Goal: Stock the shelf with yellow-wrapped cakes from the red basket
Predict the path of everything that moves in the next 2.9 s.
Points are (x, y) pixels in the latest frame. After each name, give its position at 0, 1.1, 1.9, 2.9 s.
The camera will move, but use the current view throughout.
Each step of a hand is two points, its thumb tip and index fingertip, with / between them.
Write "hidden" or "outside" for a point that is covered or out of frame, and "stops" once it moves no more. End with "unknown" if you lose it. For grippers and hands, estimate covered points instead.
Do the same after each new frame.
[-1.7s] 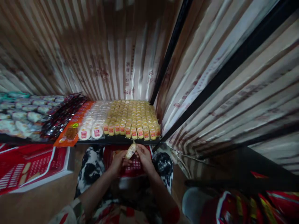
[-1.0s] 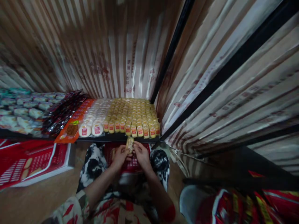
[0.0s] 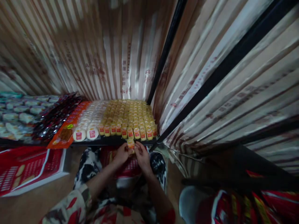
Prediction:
yellow-wrapped cake: (131, 146) (137, 135) (136, 132) (137, 132)
left hand: (132, 149)/(131, 149) (136, 136)/(135, 132) (136, 134)/(135, 134) (135, 134)/(135, 131)
right hand: (136, 147)/(135, 142) (141, 144)/(138, 136) (139, 144)/(137, 134) (138, 145)/(137, 135)

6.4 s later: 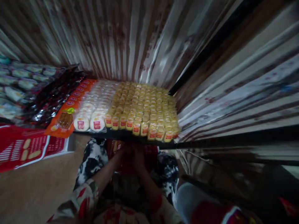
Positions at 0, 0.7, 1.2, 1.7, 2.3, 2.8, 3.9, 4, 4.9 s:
yellow-wrapped cake: hidden (132, 155) (133, 158) (135, 157) (138, 149) (144, 134) (145, 131) stops
right hand: (134, 151)/(131, 147) (137, 159)/(137, 149) (140, 156)/(140, 148) (143, 155)/(139, 150) (143, 154)/(144, 149) (150, 146)/(147, 137) (151, 142)/(150, 136) stops

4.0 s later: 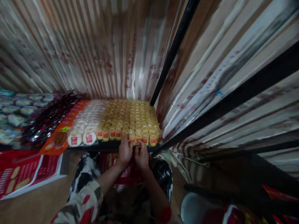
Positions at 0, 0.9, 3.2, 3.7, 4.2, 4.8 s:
left hand: (131, 142)/(130, 138) (131, 141)/(130, 136) (99, 158)/(100, 157) unknown

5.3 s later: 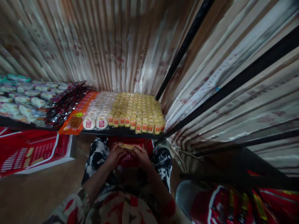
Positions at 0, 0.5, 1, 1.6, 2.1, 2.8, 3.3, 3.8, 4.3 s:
yellow-wrapped cake: (128, 147) (124, 150) (125, 146) (131, 144) (130, 132) (133, 126) stops
left hand: (124, 150)/(122, 145) (123, 149)/(120, 144) (125, 147)/(123, 141) (129, 146)/(127, 143) (128, 133)/(128, 129) (131, 129)/(130, 124) stops
right hand: (133, 147)/(131, 147) (129, 151)/(128, 149) (130, 149)/(130, 148) (131, 149)/(133, 144) (138, 141)/(136, 134) (139, 136)/(137, 129) (140, 135)/(139, 127) (140, 134)/(139, 127) (139, 137)/(138, 129)

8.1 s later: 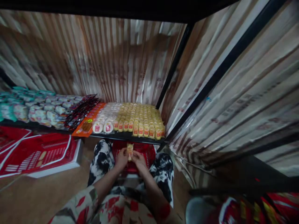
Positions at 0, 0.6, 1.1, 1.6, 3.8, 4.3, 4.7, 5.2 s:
yellow-wrapped cake: (130, 151) (130, 138) (131, 129) stops
left hand: (127, 152)/(129, 149) (128, 139)/(128, 136) (129, 130)/(129, 128) (130, 131)/(129, 129) unknown
right hand: (130, 154)/(130, 152) (134, 142)/(133, 137) (136, 135)/(135, 132) (137, 136)/(135, 132) unknown

